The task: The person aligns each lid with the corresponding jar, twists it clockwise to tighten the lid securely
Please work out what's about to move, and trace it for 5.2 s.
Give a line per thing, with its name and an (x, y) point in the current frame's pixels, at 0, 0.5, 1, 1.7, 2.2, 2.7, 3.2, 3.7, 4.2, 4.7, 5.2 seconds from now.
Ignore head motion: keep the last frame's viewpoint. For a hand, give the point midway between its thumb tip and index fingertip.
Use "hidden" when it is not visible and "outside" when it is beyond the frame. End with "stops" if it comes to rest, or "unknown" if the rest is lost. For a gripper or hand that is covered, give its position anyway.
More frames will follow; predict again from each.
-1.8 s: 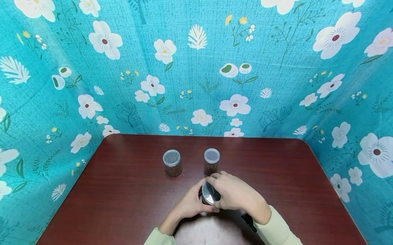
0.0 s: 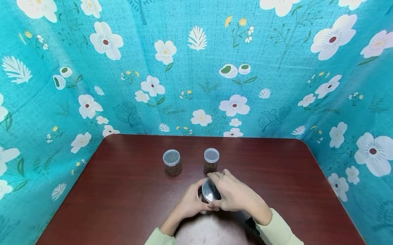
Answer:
large clear plastic lid: (212, 191) (213, 190) (214, 190) (215, 190) (215, 190) (220, 187) (228, 182) (242, 174) (251, 166) (253, 161) (252, 161)
large clear jar with dark contents: (210, 199) (210, 199) (213, 198) (214, 198) (215, 198) (219, 195) (228, 190) (241, 181) (249, 173) (251, 169) (250, 169)
left hand: (220, 193) (219, 193) (219, 194) (213, 192) (214, 192) (217, 191) (226, 184) (240, 177) (250, 169) (252, 164) (251, 164)
right hand: (212, 190) (210, 188) (216, 189) (219, 195) (220, 196) (223, 193) (231, 187) (246, 179) (256, 170) (257, 166) (257, 166)

